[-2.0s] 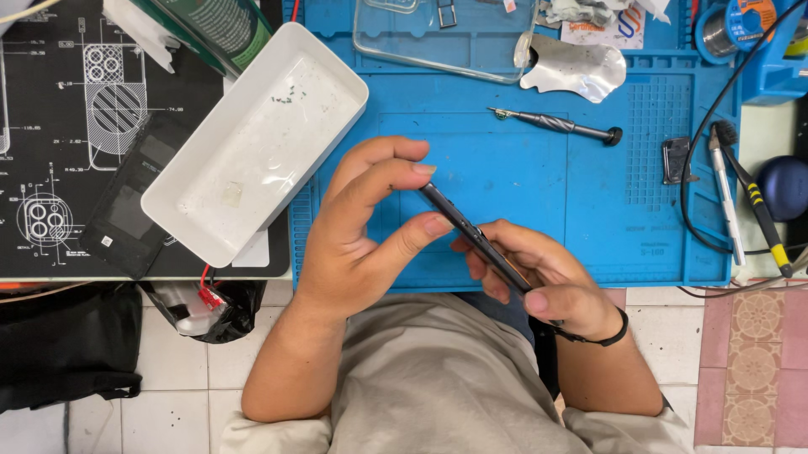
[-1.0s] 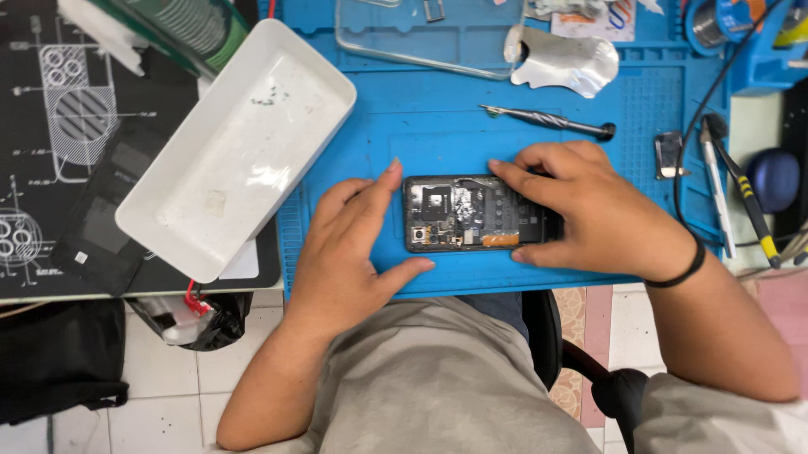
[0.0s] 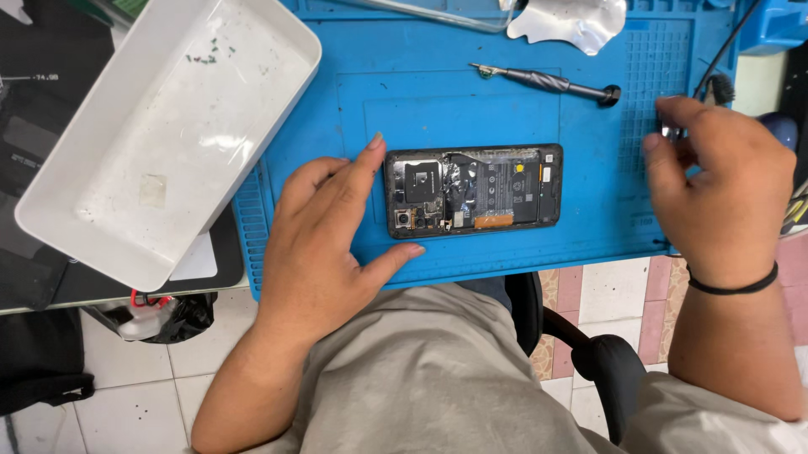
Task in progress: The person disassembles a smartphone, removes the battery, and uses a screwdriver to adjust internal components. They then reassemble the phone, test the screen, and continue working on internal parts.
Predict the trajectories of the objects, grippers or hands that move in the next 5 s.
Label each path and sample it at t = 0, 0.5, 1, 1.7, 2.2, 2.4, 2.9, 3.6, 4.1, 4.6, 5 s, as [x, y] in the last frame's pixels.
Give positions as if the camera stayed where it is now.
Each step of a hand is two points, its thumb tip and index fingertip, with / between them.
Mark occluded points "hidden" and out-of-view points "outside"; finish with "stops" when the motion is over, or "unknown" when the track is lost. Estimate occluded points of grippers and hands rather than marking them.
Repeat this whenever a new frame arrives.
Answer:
gray precision screwdriver: [547, 82] [547, 82] [529, 108] [515, 148] [514, 159] [514, 166] [507, 161] [513, 153] [509, 158] stops
small black camera lens cover: [672, 129] [664, 112] hidden hidden [673, 124] stops
left hand: [418, 254]/[375, 145] [416, 254]/[374, 141] [396, 214]/[370, 149] [436, 160]/[428, 149] [442, 171]/[440, 162] [427, 158]/[426, 151] [417, 159]/[410, 149] [424, 159]/[433, 138] [426, 161]/[436, 136] [430, 165]/[437, 143] [433, 166]/[439, 150]
right hand: [661, 142]/[669, 120] [650, 130]/[658, 110] [545, 121]/[539, 103] [530, 152]/[521, 143] [533, 162]/[521, 159] [534, 168]/[519, 166] [533, 165]/[516, 160] [537, 163]/[525, 158] [534, 164]/[522, 161] stops

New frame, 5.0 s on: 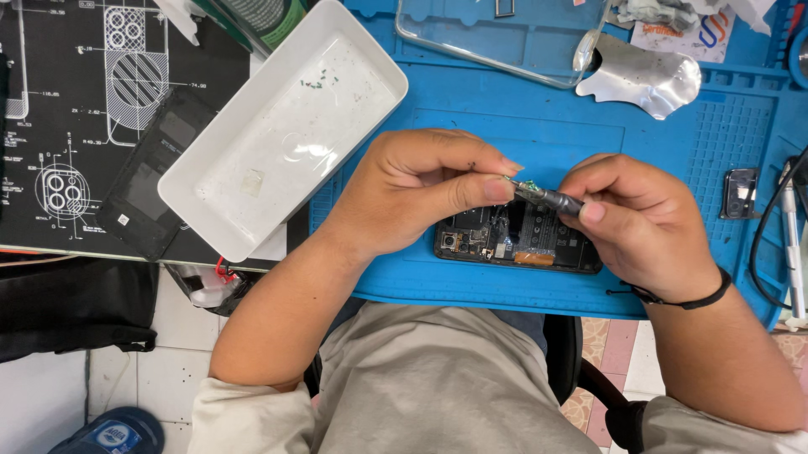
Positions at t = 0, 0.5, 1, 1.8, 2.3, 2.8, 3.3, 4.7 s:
gray precision screwdriver: [562, 203] [555, 203] [568, 198] [567, 222] [565, 228] [569, 238] [569, 236] [541, 242]
left hand: [496, 193]/[504, 180] [492, 189]/[504, 169] [477, 196]/[485, 120] [481, 218]/[482, 132] [485, 230]/[478, 118] [488, 234]/[461, 78] [492, 230]/[470, 87] [442, 207]/[470, 125]
right hand: [586, 209]/[573, 203] [585, 205]/[560, 202] [587, 211]/[584, 195] [602, 212]/[581, 214] [601, 217]/[581, 221] [604, 238]/[604, 224] [598, 236]/[603, 219] [577, 259]/[570, 243]

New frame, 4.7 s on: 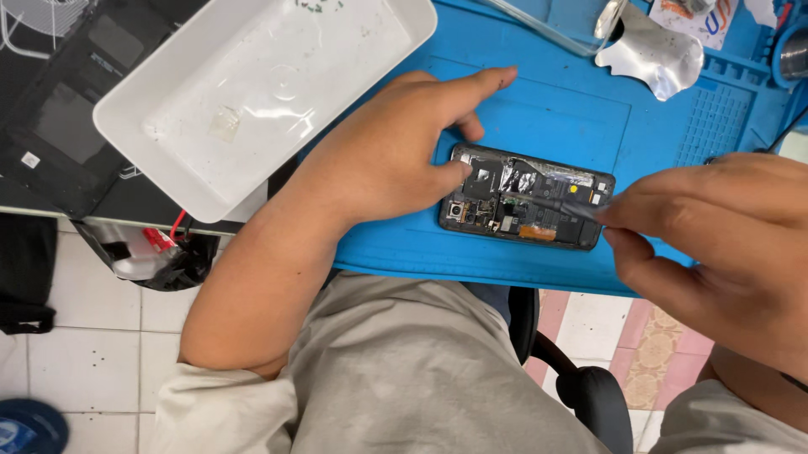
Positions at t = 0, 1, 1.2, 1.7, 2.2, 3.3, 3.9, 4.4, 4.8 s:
gray precision screwdriver: [578, 209] [528, 212] [528, 212] [499, 210] hidden hidden hidden hidden hidden
left hand: [462, 166]/[516, 68] [452, 183]/[507, 95] [453, 185]/[508, 98] [456, 187]/[511, 95] [457, 186]/[514, 94] [458, 185]/[517, 94] [459, 184]/[513, 96] stops
right hand: [614, 230]/[617, 211] [559, 222]/[560, 208] [556, 223]/[560, 209] [538, 250]/[550, 232] [528, 228]/[554, 218] [528, 206]/[524, 178] [511, 212]/[512, 176] [529, 215]/[526, 183] [530, 215]/[538, 188]

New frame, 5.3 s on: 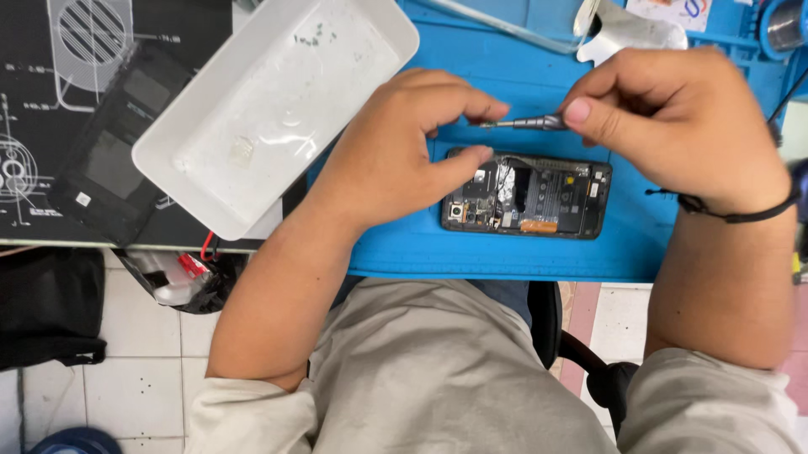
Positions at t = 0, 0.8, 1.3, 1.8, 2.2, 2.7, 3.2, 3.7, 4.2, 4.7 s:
gray precision screwdriver: [545, 122] [559, 125] [571, 115] [573, 116] [560, 201] [489, 220] hidden hidden hidden hidden
left hand: [478, 152]/[498, 111] [498, 107]/[497, 90] [499, 117]/[494, 101] [505, 130]/[503, 88] [464, 86]/[464, 12] [457, 100]/[469, 24] [472, 118]/[484, 50] [468, 161]/[492, 81] [469, 161]/[493, 94] [468, 160]/[493, 108]
right hand: [571, 117]/[573, 109] [590, 114]/[588, 119] [605, 107]/[606, 107] [615, 113]/[611, 101] [602, 217]/[595, 190] [520, 244]/[518, 229] [525, 240]/[530, 234] [511, 230]/[509, 212] [521, 227]/[522, 216] [497, 241]/[510, 216]

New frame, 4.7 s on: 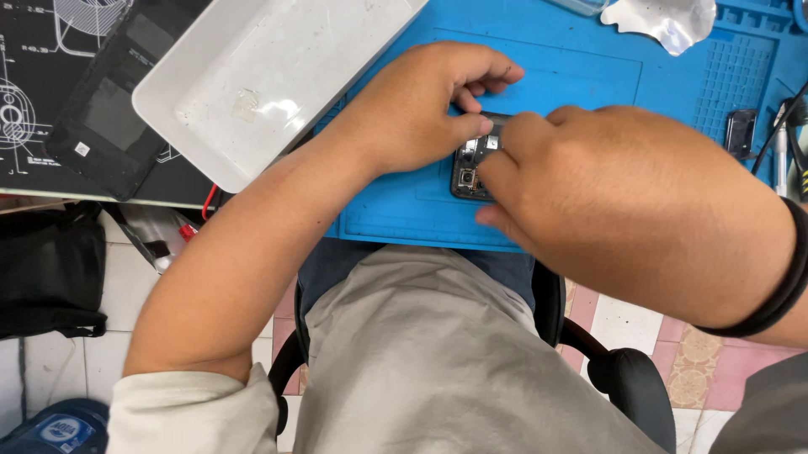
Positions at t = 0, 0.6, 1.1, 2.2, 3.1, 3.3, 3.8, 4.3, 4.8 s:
gray precision screwdriver: hidden [643, 106] [638, 81] stops
small black camera lens cover: [740, 134] [740, 134] [740, 134] [740, 134] [742, 145] [743, 148] [726, 158] [664, 176] [509, 180]
left hand: [488, 131]/[518, 74] [493, 122]/[519, 70] [488, 123]/[513, 81] [498, 127]/[524, 88] [494, 127]/[518, 90] stops
right hand: [517, 214]/[533, 187] [663, 109]/[671, 96] [530, 217]/[534, 190] [577, 204]/[584, 167] [725, 167]/[767, 134] [727, 177]/[771, 131] [727, 179]/[750, 154] [689, 195]/[703, 177] [538, 182]/[531, 168]

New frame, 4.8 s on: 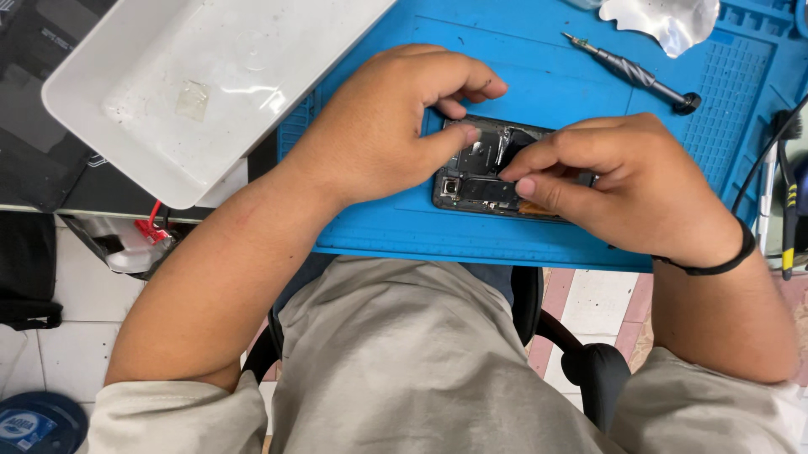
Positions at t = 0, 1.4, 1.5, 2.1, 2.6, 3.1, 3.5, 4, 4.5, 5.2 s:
small black camera lens cover: [487, 190] [494, 155] [500, 153] [479, 190] [482, 189] [484, 179] [482, 174] [491, 164] [490, 166] [486, 168]
left hand: [472, 135]/[498, 89] [487, 124]/[497, 82] [485, 123]/[493, 83] [452, 167]/[498, 130] [454, 180]/[498, 135] [453, 199]/[501, 152] [452, 194]/[501, 156] [466, 195]/[501, 121] [463, 199]/[471, 136] [459, 202]/[461, 165]
right hand: [521, 188]/[514, 172] [530, 157]/[525, 142] [535, 153]/[530, 140] [506, 185]/[498, 173] [494, 195]/[497, 173] [500, 206]/[511, 163] [494, 207]/[507, 174] [500, 207]/[511, 169] [494, 209]/[507, 164] [486, 216]/[488, 189]

